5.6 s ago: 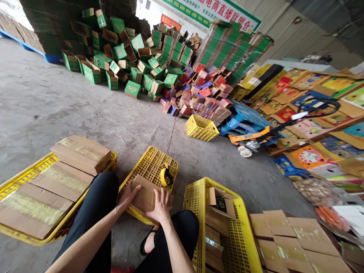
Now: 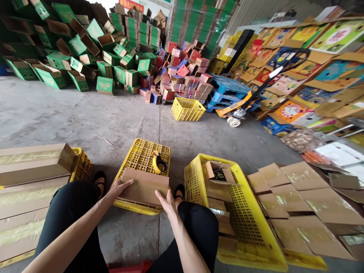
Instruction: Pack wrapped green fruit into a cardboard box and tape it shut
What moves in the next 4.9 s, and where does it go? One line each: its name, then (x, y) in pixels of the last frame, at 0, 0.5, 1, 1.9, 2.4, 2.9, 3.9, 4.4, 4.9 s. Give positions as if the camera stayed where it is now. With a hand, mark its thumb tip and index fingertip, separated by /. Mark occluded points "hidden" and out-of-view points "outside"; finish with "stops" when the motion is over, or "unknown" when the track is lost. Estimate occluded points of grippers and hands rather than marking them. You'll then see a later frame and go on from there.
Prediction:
left hand: (135, 178)/(131, 179) (135, 178)/(133, 176) (134, 179)/(124, 169) (139, 195)/(135, 172) stops

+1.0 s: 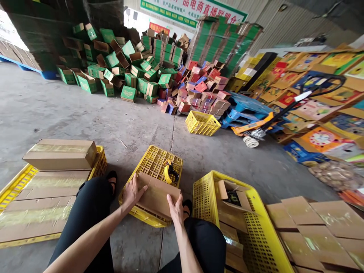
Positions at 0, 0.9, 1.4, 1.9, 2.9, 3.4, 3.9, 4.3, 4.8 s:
left hand: (146, 186)/(137, 174) (148, 204)/(147, 179) (148, 207)/(146, 180) (146, 206)/(146, 181) (148, 206)/(146, 182) (149, 207)/(146, 182) (147, 206)/(146, 181) (149, 207)/(146, 182) (148, 197)/(146, 181)
right hand: (168, 192)/(177, 190) (156, 212)/(166, 188) (154, 213)/(164, 188) (156, 212)/(167, 187) (163, 202)/(169, 189) (156, 212)/(165, 190) (166, 209)/(176, 194) (164, 215)/(173, 194) (162, 210)/(173, 192)

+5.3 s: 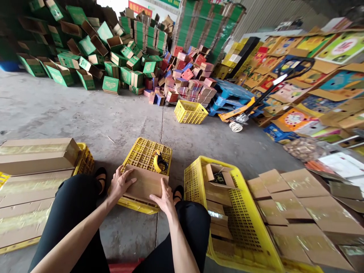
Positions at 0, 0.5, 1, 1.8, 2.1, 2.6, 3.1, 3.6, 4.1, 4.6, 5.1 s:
left hand: (134, 177)/(132, 169) (132, 174)/(128, 175) (132, 174)/(129, 174) (132, 177)/(124, 165) (136, 193)/(133, 174) (136, 191)/(133, 173) (136, 192)/(133, 174) (137, 193)/(134, 174) (135, 192)/(134, 174) (137, 192)/(134, 174) (127, 187)/(128, 174)
right hand: (153, 196)/(163, 178) (152, 197)/(162, 179) (155, 192)/(165, 177) (155, 192)/(164, 177) (155, 193)/(163, 177) (154, 196)/(164, 181) (151, 201)/(161, 181) (151, 201)/(160, 181) (150, 201)/(154, 181) (149, 199)/(150, 182) (148, 199)/(150, 183)

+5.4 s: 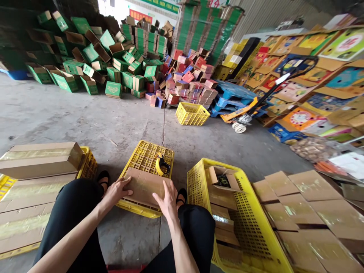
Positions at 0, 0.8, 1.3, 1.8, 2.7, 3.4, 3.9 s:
brown cardboard box: (146, 189) (146, 189) (147, 189) (150, 189) (150, 186) (145, 187) (136, 185)
yellow tape dispenser: (162, 166) (162, 166) (162, 166) (159, 164) (153, 160) (139, 175) (138, 175)
left hand: (130, 190)/(129, 177) (132, 192)/(130, 178) (132, 196)/(131, 178) (135, 198)/(133, 179) (139, 197)/(137, 178) (133, 188)/(134, 175) (130, 167)/(130, 172)
right hand: (156, 195)/(163, 181) (161, 199)/(165, 184) (159, 196)/(165, 183) (161, 168)/(162, 166) (156, 152)/(159, 164) (142, 171)/(149, 179) (141, 171)/(149, 179)

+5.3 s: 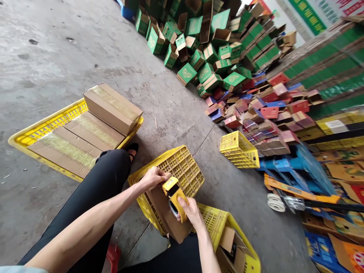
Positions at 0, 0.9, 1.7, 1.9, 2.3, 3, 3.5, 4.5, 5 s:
brown cardboard box: (169, 211) (167, 209) (164, 206) (164, 207) (165, 206) (167, 206) (168, 206) (167, 209) (167, 211)
yellow tape dispenser: (176, 199) (175, 198) (181, 211) (178, 207) (174, 202) (173, 200) (173, 200) (174, 202) (174, 204)
left hand: (171, 179)/(165, 182) (167, 175)/(165, 178) (159, 168)/(159, 171) (156, 167)/(157, 169) (153, 163)/(154, 165) (153, 170)/(151, 173) (155, 173)/(154, 176) (162, 176)/(165, 173) (160, 192)/(167, 182)
right hand: (178, 196)/(176, 204) (177, 195)/(179, 207) (182, 205)/(184, 215) (179, 203)/(181, 213) (175, 198)/(179, 208) (175, 196)/(178, 206) (175, 195)/(178, 207) (175, 195)/(178, 207) (175, 197)/(176, 207)

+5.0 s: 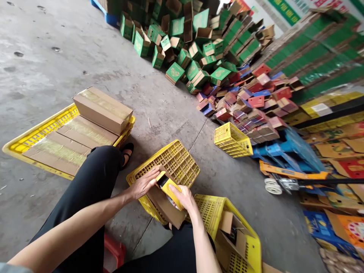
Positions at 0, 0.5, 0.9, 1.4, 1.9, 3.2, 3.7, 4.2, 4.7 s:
brown cardboard box: (164, 198) (168, 201) (171, 202) (169, 203) stops
yellow tape dispenser: (169, 190) (172, 194) (173, 196) (173, 198) (177, 202) (179, 206) (179, 208) (181, 209) (185, 215)
left hand: (156, 181)/(162, 172) (156, 195)/(162, 175) (155, 200)/(165, 179) (151, 201)/(164, 181) (151, 202)/(166, 184) (152, 203)/(167, 187) (153, 203)/(167, 189) (153, 206)/(168, 189) (153, 206)/(168, 189)
right hand: (170, 184)/(172, 194) (172, 191)/(174, 200) (171, 191)/(173, 200) (170, 193)/(173, 204) (173, 198)/(177, 207) (176, 201)/(178, 212) (174, 202)/(179, 216) (177, 203)/(182, 220) (181, 212)/(185, 222)

